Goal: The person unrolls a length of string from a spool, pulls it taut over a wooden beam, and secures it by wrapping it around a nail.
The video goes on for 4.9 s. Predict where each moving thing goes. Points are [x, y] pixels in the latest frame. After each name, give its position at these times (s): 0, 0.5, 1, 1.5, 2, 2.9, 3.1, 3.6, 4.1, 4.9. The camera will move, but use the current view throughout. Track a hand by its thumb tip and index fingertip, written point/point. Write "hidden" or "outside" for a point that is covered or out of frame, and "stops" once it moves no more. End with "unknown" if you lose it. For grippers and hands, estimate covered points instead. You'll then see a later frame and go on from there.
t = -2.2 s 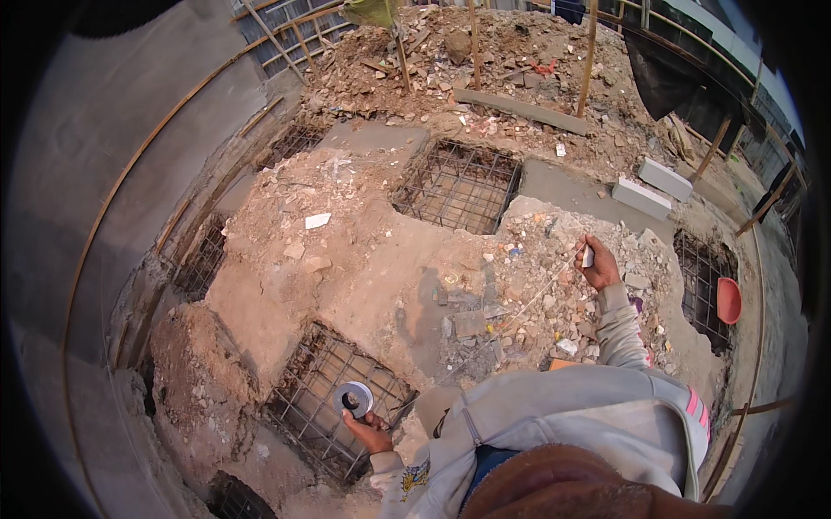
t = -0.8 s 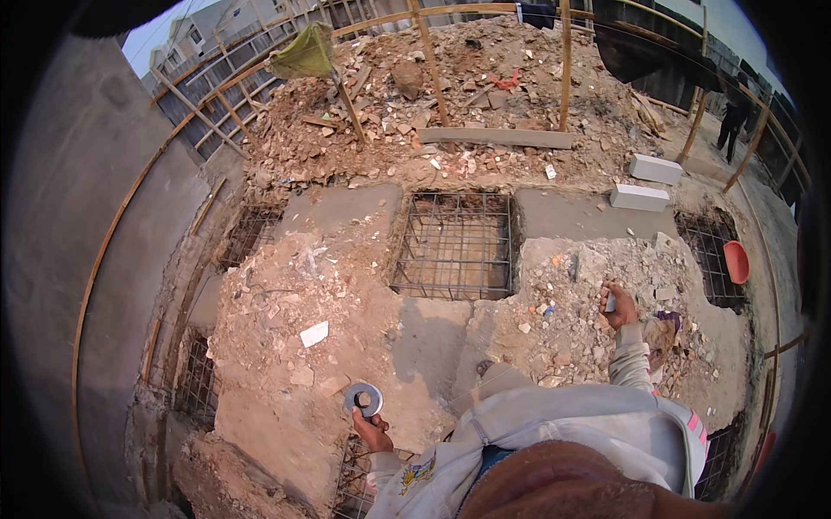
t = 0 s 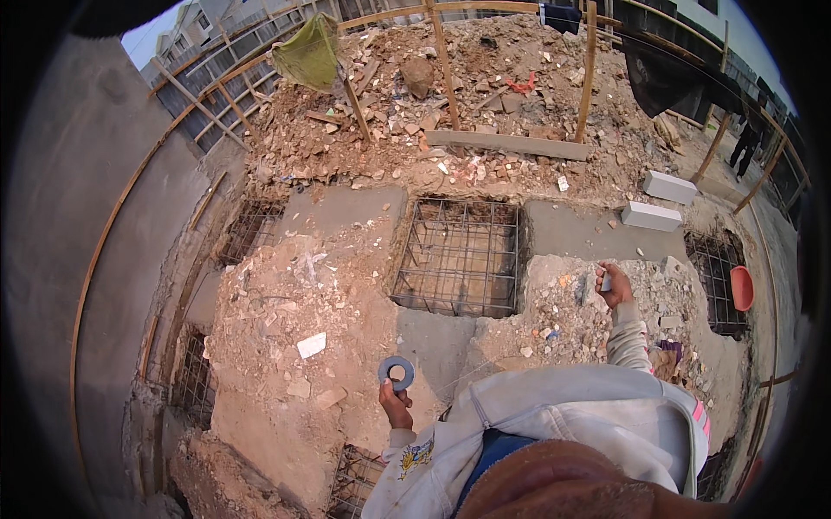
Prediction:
spool of white string: [396, 372] [376, 388] [363, 415] [318, 389] [275, 382] [228, 267] [228, 210] [256, 164] [268, 151] [267, 105]
small grey lighter-like tool: [605, 282] [583, 272] [574, 274] [546, 269] [404, 250] [302, 181] [293, 184] [268, 167] hidden hidden
left hand: [385, 380]/[395, 384] [367, 397]/[378, 400] [355, 422]/[365, 427] [311, 397]/[322, 398] [268, 389]/[280, 388] [223, 270]/[228, 272] [224, 213]/[227, 217] [251, 164]/[255, 167] [262, 148]/[267, 154] [261, 108]/[268, 110]
right hand: [607, 263]/[602, 264] [581, 253]/[576, 254] [571, 254]/[566, 254] [542, 249]/[538, 250] [398, 235]/[395, 239] [300, 173]/[300, 177] [293, 175]/[292, 179] [270, 157]/[269, 165] [279, 149]/[278, 155] [350, 112]/[354, 114]

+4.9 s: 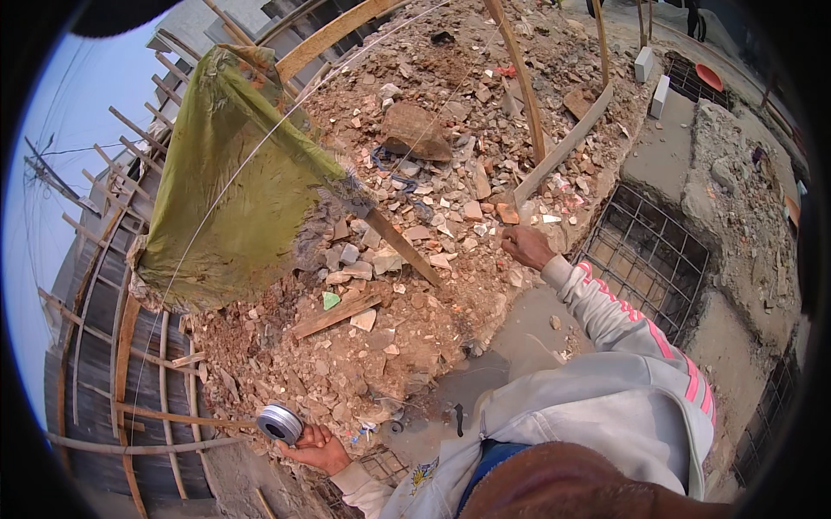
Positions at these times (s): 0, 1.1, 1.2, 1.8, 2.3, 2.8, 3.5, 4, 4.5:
spool of white string: [279, 423] [332, 330] [357, 297] [416, 249] [405, 317] [362, 351] [354, 426] [333, 458] [329, 437]
green cloth with patterned edge: [234, 188] [234, 188] [234, 188] [234, 188] [234, 188] [234, 188] [234, 188] [234, 188] [197, 267]
left hand: [277, 443]/[300, 430] [323, 349]/[342, 330] [344, 314]/[366, 298] [393, 257]/[416, 255] [383, 325]/[402, 319] [349, 362]/[362, 352] [351, 441]/[355, 429] [332, 473]/[336, 461] [326, 451]/[330, 440]
right hand: [506, 247]/[508, 244] [478, 186]/[486, 193] [505, 188]/[509, 196] [482, 256]/[466, 247] [508, 254]/[496, 252] [436, 228]/[426, 216] [152, 263]/[139, 242] [141, 218]/[143, 201] [146, 255]/[142, 247]

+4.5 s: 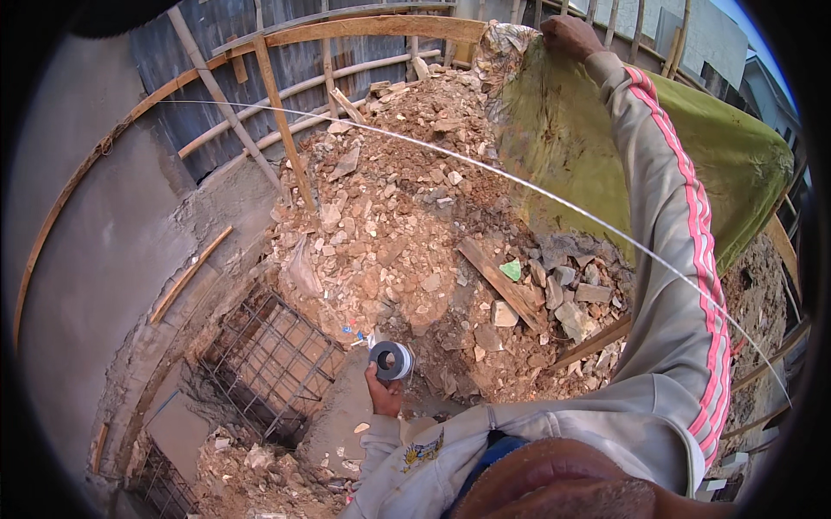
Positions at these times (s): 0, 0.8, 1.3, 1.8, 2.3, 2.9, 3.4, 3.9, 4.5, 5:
spool of white string: [391, 361] [378, 350] [402, 350] [396, 344] [378, 364] [391, 359] [399, 376] [461, 246] [403, 380] [406, 467]
small grey lighter-like tool: hidden hidden hidden hidden hidden hidden [567, 128] [566, 166] [602, 216] [619, 213]
green cloth with patterned edge: [604, 149] [688, 194] stops
left hand: [369, 363]/[387, 362] [359, 351]/[375, 351] [381, 349]/[398, 348] [377, 347]/[393, 345] [359, 368]/[375, 364] [372, 364]/[387, 362] [381, 382]/[395, 377] [434, 253]/[456, 251] [385, 383]/[397, 381] [392, 472]/[400, 472]
right hand: [544, 38]/[547, 31] [712, 65]/[718, 59] [585, 51]/[583, 50] [578, 37]/[580, 36] [585, 43]/[584, 39] [560, 71]/[558, 71] [570, 99]/[557, 105] [589, 140]/[575, 140] [608, 190]/[598, 184] [619, 194]/[619, 179]

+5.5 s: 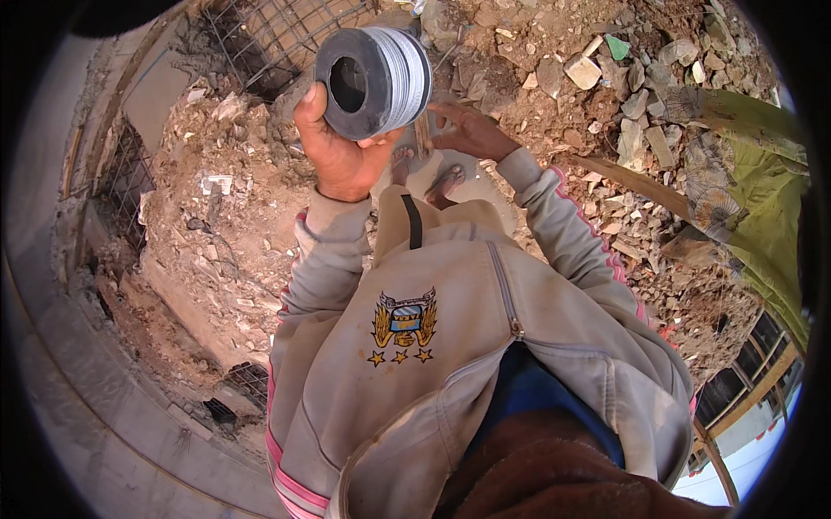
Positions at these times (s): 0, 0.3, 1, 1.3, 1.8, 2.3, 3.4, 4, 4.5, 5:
spool of white string: [371, 83] [114, 134] [233, 13] outside [501, 131] [516, 206] [418, 169] [433, 57] [461, 224] [479, 131]
left hand: [295, 93]/[354, 67] [88, 189]/[128, 98] [204, 52]/[254, 11] outside [485, 137]/[481, 123] [504, 232]/[507, 190] [410, 182]/[422, 148] [426, 63]/[415, 36] [444, 219]/[489, 182] [467, 155]/[492, 100]
right hand: [436, 138]/[427, 106] [441, 136]/[438, 143] [623, 216]/[619, 207] [618, 312]/[615, 302] [721, 269]/[718, 256] [723, 247]/[715, 235] [644, 170]/[632, 179] [458, 277]/[459, 272] [562, 196]/[565, 192] [488, 219]/[485, 213]

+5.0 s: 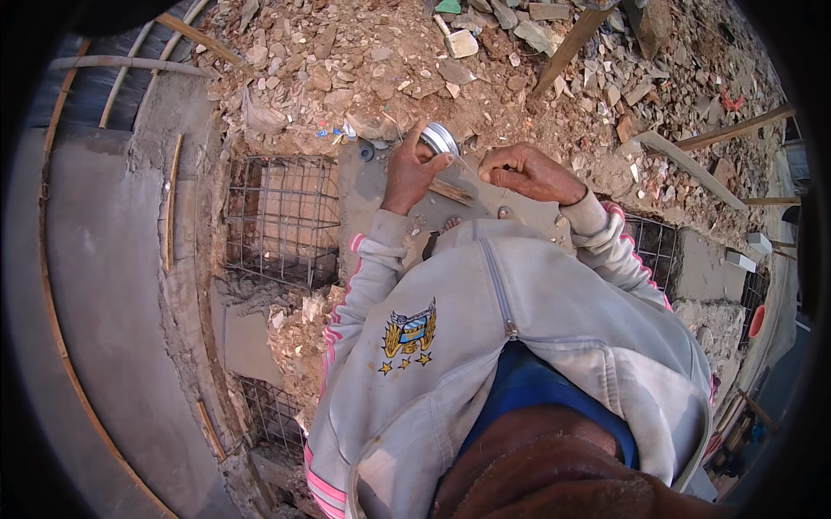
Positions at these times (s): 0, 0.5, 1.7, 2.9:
spool of white string: [438, 144] [469, 179] [502, 231] [558, 153]
left hand: [448, 162]/[422, 123] [473, 196]/[464, 153] [500, 226]/[497, 201] [553, 148]/[545, 132]
right hand: [491, 173]/[489, 174] [489, 152]/[484, 144] [521, 196]/[520, 195] [570, 174]/[579, 180]

